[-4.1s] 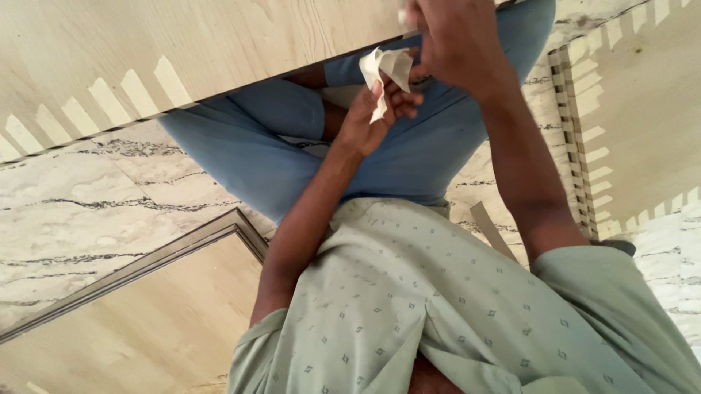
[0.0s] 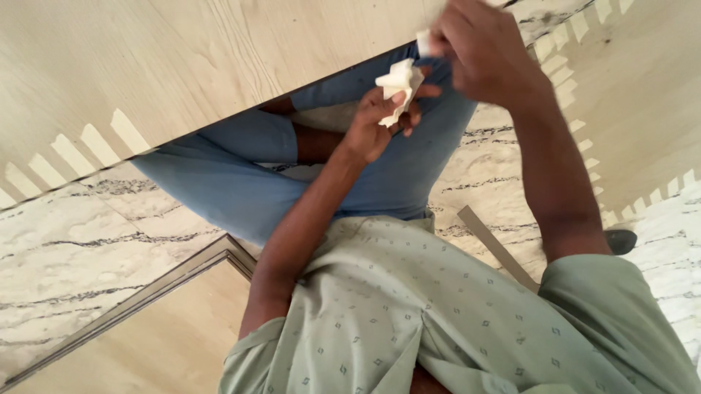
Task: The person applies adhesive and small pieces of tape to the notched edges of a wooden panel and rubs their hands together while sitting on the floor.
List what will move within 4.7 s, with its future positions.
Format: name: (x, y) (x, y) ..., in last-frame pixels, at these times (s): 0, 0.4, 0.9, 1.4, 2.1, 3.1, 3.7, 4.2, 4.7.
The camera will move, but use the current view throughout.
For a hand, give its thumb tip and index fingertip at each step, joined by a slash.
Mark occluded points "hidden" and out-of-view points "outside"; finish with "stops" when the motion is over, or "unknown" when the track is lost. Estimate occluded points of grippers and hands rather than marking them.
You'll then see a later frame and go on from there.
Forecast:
crumpled wad of masking tape: (399, 88) (408, 58) (377, 75) (403, 74) (430, 20) (326, 179) (330, 159) (326, 147) (310, 156)
left hand: (399, 93)/(421, 80) (389, 57)/(392, 62) (377, 78)/(381, 74) (408, 81)/(425, 59) (410, 31)/(416, 23) (323, 197)/(322, 158) (324, 187)/(303, 143) (312, 191)/(303, 180) (280, 179)/(276, 167)
right hand: (448, 43)/(449, 45) (432, 114)/(432, 99) unknown

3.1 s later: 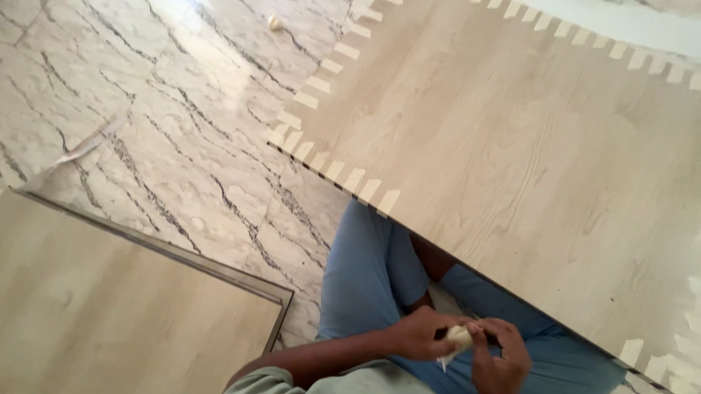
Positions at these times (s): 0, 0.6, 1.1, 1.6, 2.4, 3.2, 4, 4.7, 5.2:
crumpled wad of masking tape: (458, 339) (470, 332) (471, 323) (465, 316) (474, 276) (426, 286) (480, 285) (478, 283) (473, 280)
left hand: (455, 346)/(476, 326) (471, 342)/(482, 307) (477, 336)/(490, 325) (477, 310)/(478, 302) (485, 267)/(510, 257) (432, 266)/(438, 273) (469, 286)/(487, 265) (477, 295)/(487, 283) (474, 292)/(483, 286)
right hand: (474, 323)/(481, 327) (492, 315)/(494, 320) (490, 308)/(478, 302) (478, 302)/(452, 290) (520, 263)/(517, 245) (460, 263)/(460, 235) (525, 264)/(489, 269) (512, 255)/(481, 267) (506, 252)/(477, 266)

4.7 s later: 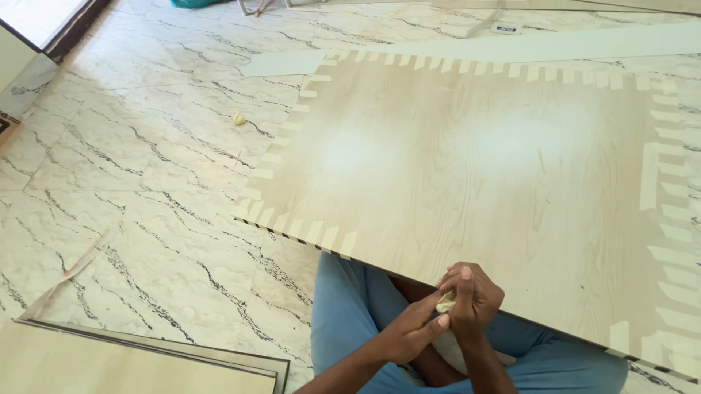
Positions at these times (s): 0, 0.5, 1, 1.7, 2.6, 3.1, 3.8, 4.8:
crumpled wad of masking tape: (446, 302) (442, 300) (440, 300) (443, 303) (397, 280) (373, 258) (377, 316) (386, 292)
left hand: (446, 315)/(459, 301) (443, 312)/(456, 305) (441, 312)/(453, 307) (442, 311)/(456, 282) (417, 258)/(427, 238) (385, 233)/(389, 216) (379, 292)/(391, 275) (383, 267)/(399, 254)
right hand: (467, 267)/(445, 286) (462, 265)/(442, 286) (457, 264)/(440, 285) (467, 274)/(453, 297) (422, 294)/(409, 268) (445, 285)/(442, 246) (449, 234)/(447, 233) (400, 232)/(402, 232)

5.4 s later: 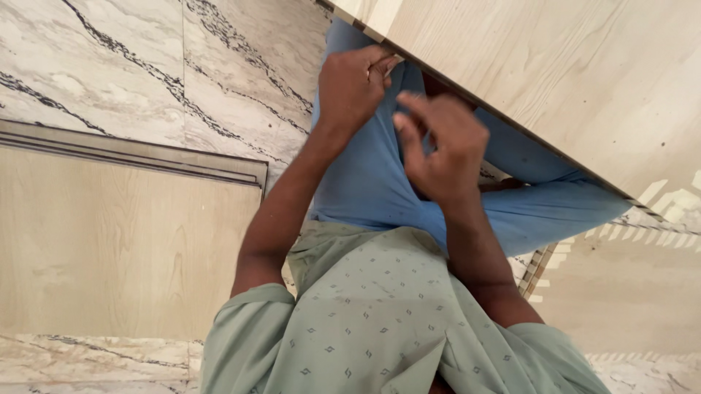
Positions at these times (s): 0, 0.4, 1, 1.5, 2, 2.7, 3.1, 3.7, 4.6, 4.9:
crumpled wad of masking tape: (371, 72) (354, 82) (328, 98) (323, 100) (338, 78) (320, 51) (338, 75) (375, 125) (427, 104) (352, 119)
left hand: (394, 57)/(396, 63) (411, 84)/(405, 84) (329, 74)/(354, 68) (323, 68)/(345, 63) (352, 64)/(354, 80) (317, 44)/(332, 50) (267, 49)/(267, 38) (404, 125)/(376, 25) (426, 66)/(460, 55) (353, 82)/(378, 72)
right hand: (392, 119)/(403, 96) (379, 30)/outside (412, 2)/outside (353, 52)/(362, 48) (336, 129)/(336, 107) (386, 104)/(395, 86) (436, 79)/(448, 16) (392, 123)/(390, 101) (463, 129)/(425, 87) (444, 107)/(416, 85)

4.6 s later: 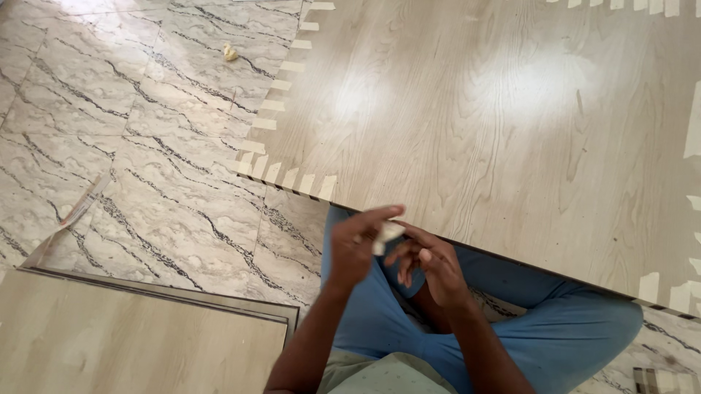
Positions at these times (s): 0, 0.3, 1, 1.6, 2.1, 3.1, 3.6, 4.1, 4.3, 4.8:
large wood-grain panel with taped edges: (482, 115) (482, 115) (482, 115) (482, 115) (482, 115) (482, 115) (470, 143) (440, 149) (444, 162) (444, 162)
crumpled wad of masking tape: (386, 235) (354, 251) (450, 266) (441, 259) hidden hidden hidden hidden (258, 196) (337, 222)
left hand: (381, 216)/(397, 208) (354, 230)/(368, 224) (441, 246)/(434, 198) (457, 254)/(458, 209) (430, 230)/(461, 198) (237, 144)/(230, 146) (253, 150)/(245, 173) (231, 146)/(248, 157) (242, 183)/(258, 177) (330, 196)/(352, 196)
right hand: (422, 251)/(400, 229) (417, 240)/(404, 230) (449, 264)/(454, 241) (457, 245)/(446, 240) (485, 270)/(478, 214) unknown

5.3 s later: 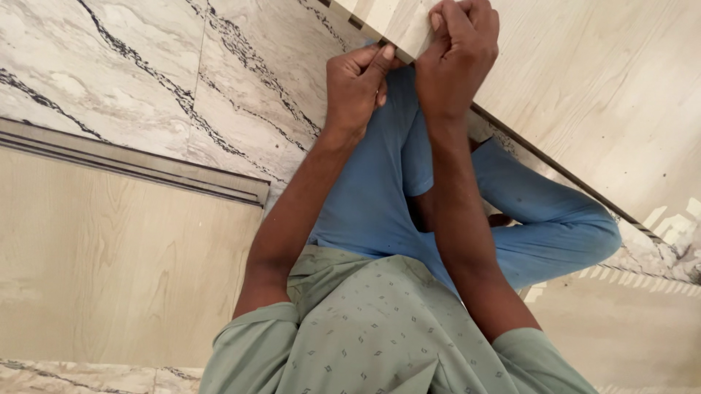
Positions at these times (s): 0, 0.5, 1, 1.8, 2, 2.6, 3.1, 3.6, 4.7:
crumpled wad of masking tape: (368, 98) (373, 87) (378, 77) (327, 62) (343, 75) (340, 73) (301, 72) (268, 72) (306, 63)
left hand: (391, 50)/(404, 62) (387, 44)/(399, 56) (388, 56)/(389, 66) (328, 48)/(360, 5) (347, 59)/(376, 15) (351, 44)/(371, 34) outside (265, 55)/(297, 28) (301, 46)/(324, 10)
right hand: (444, 9)/(439, 15) (423, 30)/(425, 41) (382, 112)/(388, 100) (413, 6)/(420, 4) outside (386, 39)/(392, 50) (405, 11)/(411, 5) outside outside

